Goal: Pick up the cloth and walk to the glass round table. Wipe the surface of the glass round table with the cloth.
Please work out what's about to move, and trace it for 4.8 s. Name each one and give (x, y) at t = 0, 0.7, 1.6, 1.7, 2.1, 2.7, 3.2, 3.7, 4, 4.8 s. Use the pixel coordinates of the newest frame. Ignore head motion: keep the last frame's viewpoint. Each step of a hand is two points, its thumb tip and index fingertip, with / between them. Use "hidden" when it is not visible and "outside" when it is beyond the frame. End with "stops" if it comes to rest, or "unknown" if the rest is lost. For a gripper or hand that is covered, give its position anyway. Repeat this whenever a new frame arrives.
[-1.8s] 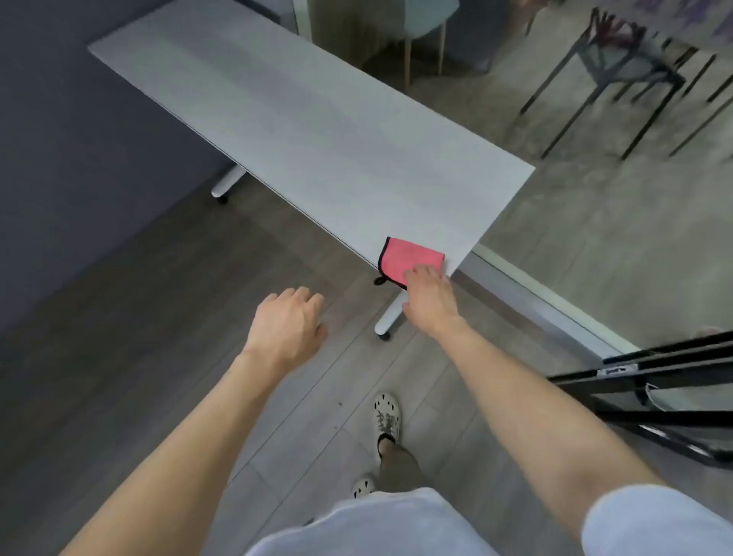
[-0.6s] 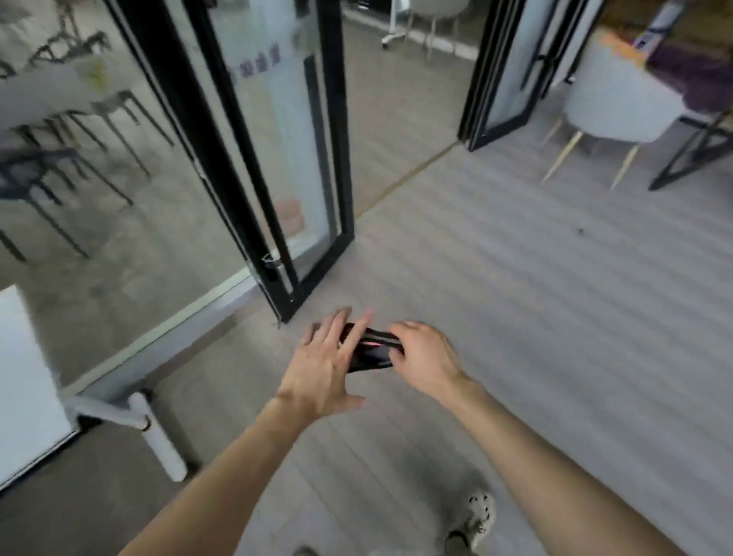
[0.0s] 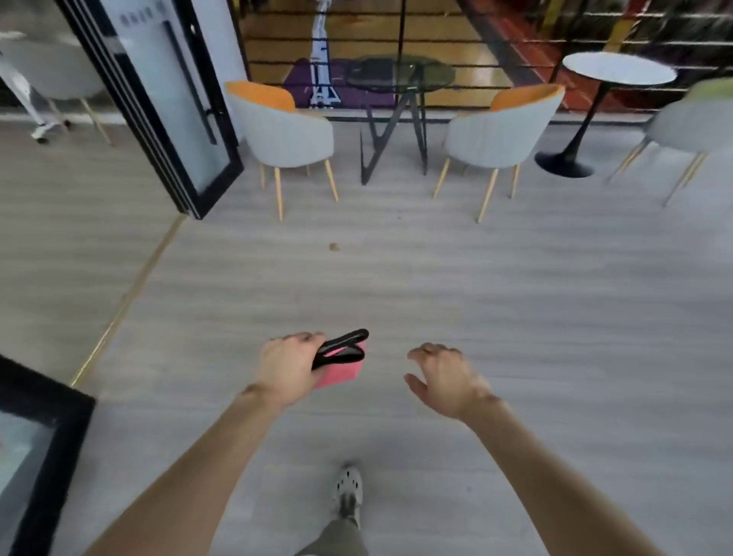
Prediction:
pink and grey cloth: (339, 360) (414, 170) (400, 83) (399, 75) (397, 75) (401, 90) (398, 90) (396, 91) (413, 95) (424, 89)
left hand: (326, 368)/(319, 351) (405, 172)/(402, 164) (398, 74)/(391, 79) (396, 67)/(390, 75) (380, 66)/(378, 63) (375, 88)/(373, 86) (368, 92)/(361, 79) (366, 94)/(363, 85) (389, 95)/(380, 91) (406, 96)/(395, 88)
right hand: (405, 372)/(411, 354) (468, 194)/(472, 196) (408, 82)/(409, 81) (409, 76)/(410, 76) (418, 80)/(410, 81) (397, 93)/(399, 92) (389, 94)/(393, 86) (388, 93)/(387, 89) (408, 98)/(403, 94) (420, 90)/(415, 86)

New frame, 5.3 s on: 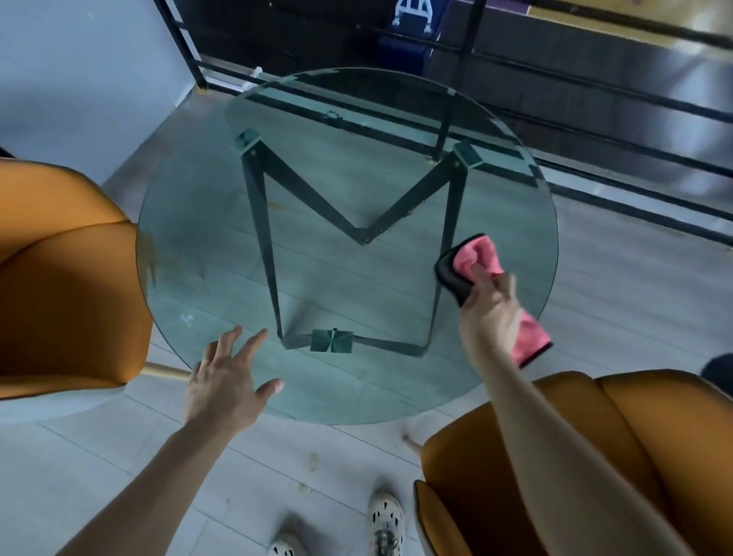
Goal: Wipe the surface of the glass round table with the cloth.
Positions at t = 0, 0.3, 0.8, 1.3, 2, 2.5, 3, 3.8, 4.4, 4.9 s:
pink and grey cloth: (493, 298) (326, 385) (368, 333) (396, 354) (371, 281) (269, 260) (301, 255) (242, 222) (229, 163) (222, 160)
left hand: (287, 374)/(266, 319) (269, 381)/(269, 323) (208, 295)/(215, 237) (198, 278)/(219, 214) (192, 233)/(226, 164) (193, 235)/(230, 171) (239, 149)/(286, 113) (259, 138)/(327, 120) (288, 117)/(325, 120) (284, 106)/(316, 113)
right hand: (481, 287)/(477, 262) (299, 389)/(283, 368) (344, 334)/(360, 299) (365, 327)/(413, 321) (338, 266)/(379, 250) (234, 255)/(262, 228) (272, 242)/(311, 225) (240, 197)/(274, 200) (246, 140)/(266, 157) (248, 136)/(267, 164)

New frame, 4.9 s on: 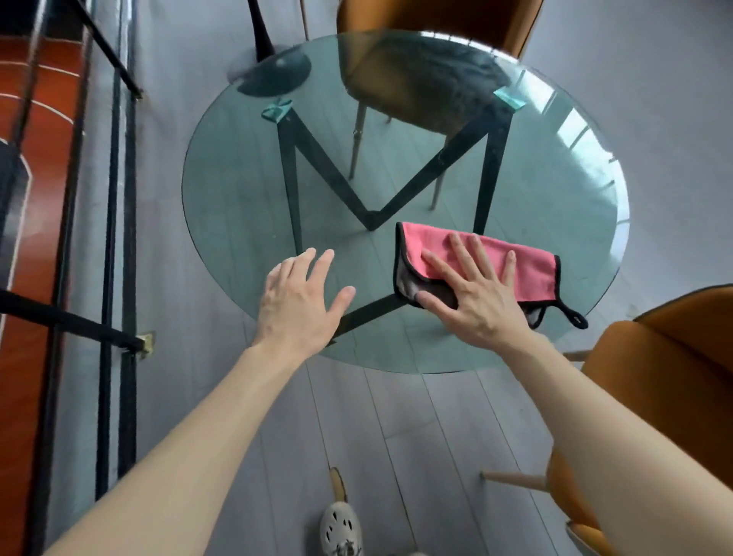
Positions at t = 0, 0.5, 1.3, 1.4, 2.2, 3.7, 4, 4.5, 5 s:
pink and grey cloth: (478, 274) (380, 305) (374, 244) (356, 306) (351, 269) (529, 281) (575, 256) (544, 228) (541, 174)
left hand: (348, 285)/(323, 251) (255, 309)/(251, 281) (232, 270)/(237, 254) (217, 238)/(219, 213) (191, 237)/(224, 214) (414, 253)/(415, 236) (419, 257)/(419, 237) (467, 136)/(462, 126) (433, 100)/(426, 92)
right hand: (420, 291)/(429, 249) (333, 331)/(329, 284) (313, 253)/(343, 216) (294, 329)/(323, 273) (294, 273)/(330, 232) (475, 299)/(486, 255) (529, 271)/(530, 234) (501, 252)/(502, 213) (494, 198)/(500, 163)

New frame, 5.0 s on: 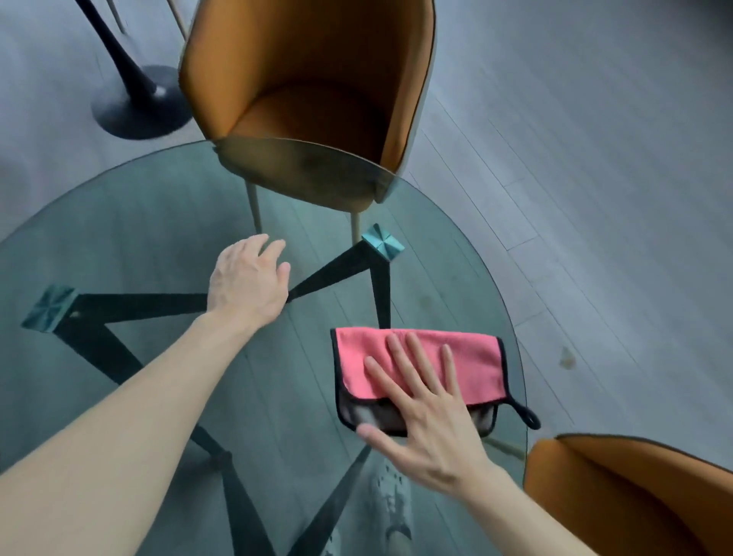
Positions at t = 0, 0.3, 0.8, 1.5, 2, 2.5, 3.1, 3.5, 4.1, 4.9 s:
pink and grey cloth: (420, 378) (377, 183) (383, 220) (295, 155) (267, 161) (275, 187) (137, 202) (54, 267) (134, 242) (153, 236)
left hand: (281, 261)/(276, 240) (266, 266)/(274, 245) (230, 250)/(241, 234) (208, 231)/(221, 213) (114, 240)/(129, 252) (46, 276)/(42, 268) outside outside outside (25, 389)/outside
right hand: (362, 425)/(371, 358) (331, 201)/(339, 166) (339, 252)/(338, 209) (249, 175)/(254, 145) (210, 187)/(220, 158) (217, 215)/(230, 180) (69, 231)/(100, 190) outside/(6, 264) (116, 247)/(148, 231) (151, 208)/(153, 195)

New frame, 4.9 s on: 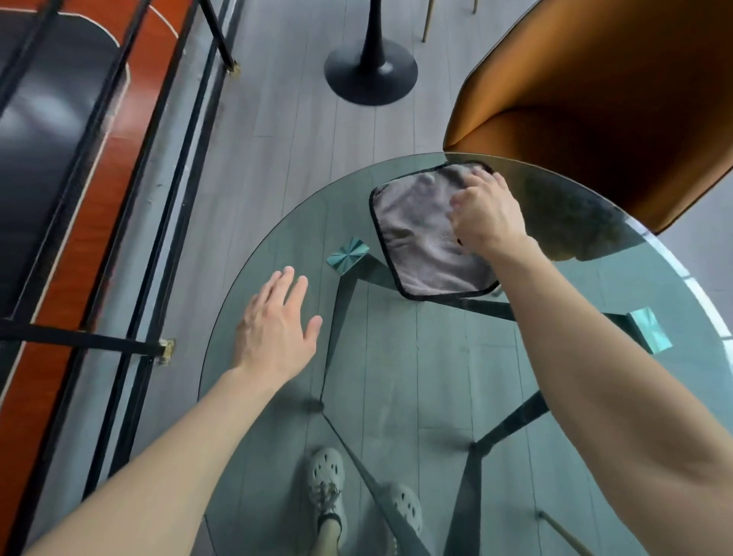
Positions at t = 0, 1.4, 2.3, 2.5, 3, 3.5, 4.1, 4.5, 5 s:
pink and grey cloth: (439, 232) (325, 273) (481, 288) (590, 316) (550, 382) (481, 496) outside (467, 429) (412, 304)
left hand: (316, 315)/(298, 276) (263, 360)/(258, 335) (338, 420)/(296, 342) (334, 419)/(293, 341) (336, 417)/(295, 340) (336, 417)/(299, 343) (210, 416)/(196, 445) (238, 438)/(231, 390) (252, 442)/(228, 378)
right hand: (458, 210)/(457, 197) (282, 288)/(276, 248) (443, 288)/(439, 249) (553, 291)/(572, 257) (506, 367)/(518, 322) (443, 494)/(444, 439) outside (409, 408)/(461, 367) (371, 301)/(392, 257)

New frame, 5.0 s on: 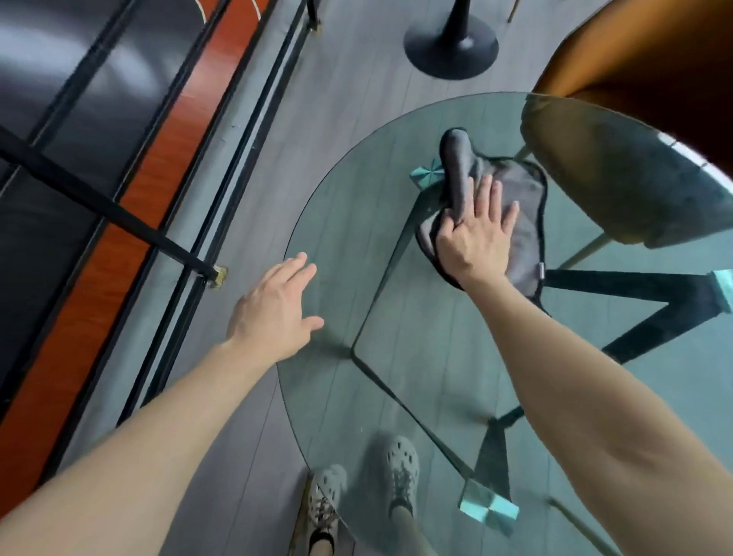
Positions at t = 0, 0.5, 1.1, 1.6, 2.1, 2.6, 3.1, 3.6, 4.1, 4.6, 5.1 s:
pink and grey cloth: (487, 224) (438, 203) (327, 250) (368, 280) (463, 332) (341, 420) (374, 418) outside (598, 484) (709, 458) outside
left hand: (320, 318)/(308, 258) (323, 316)/(261, 272) (315, 320)/(254, 284) (315, 314)/(247, 278) (301, 331)/(301, 302) (229, 377)/(247, 356) (281, 379)/(278, 386) (424, 431)/(429, 404) (479, 335)/(478, 306) (510, 333)/(515, 269) (555, 350)/(591, 246)
right hand: (449, 213)/(475, 177) (396, 205)/(418, 166) (310, 274)/(282, 242) (325, 313)/(307, 269) (414, 343)/(414, 291) (296, 416)/(311, 367) (331, 399)/(363, 355) (578, 555)/(616, 514) (552, 492)/(543, 438) (659, 461)/(647, 406) (695, 388)/(682, 338)

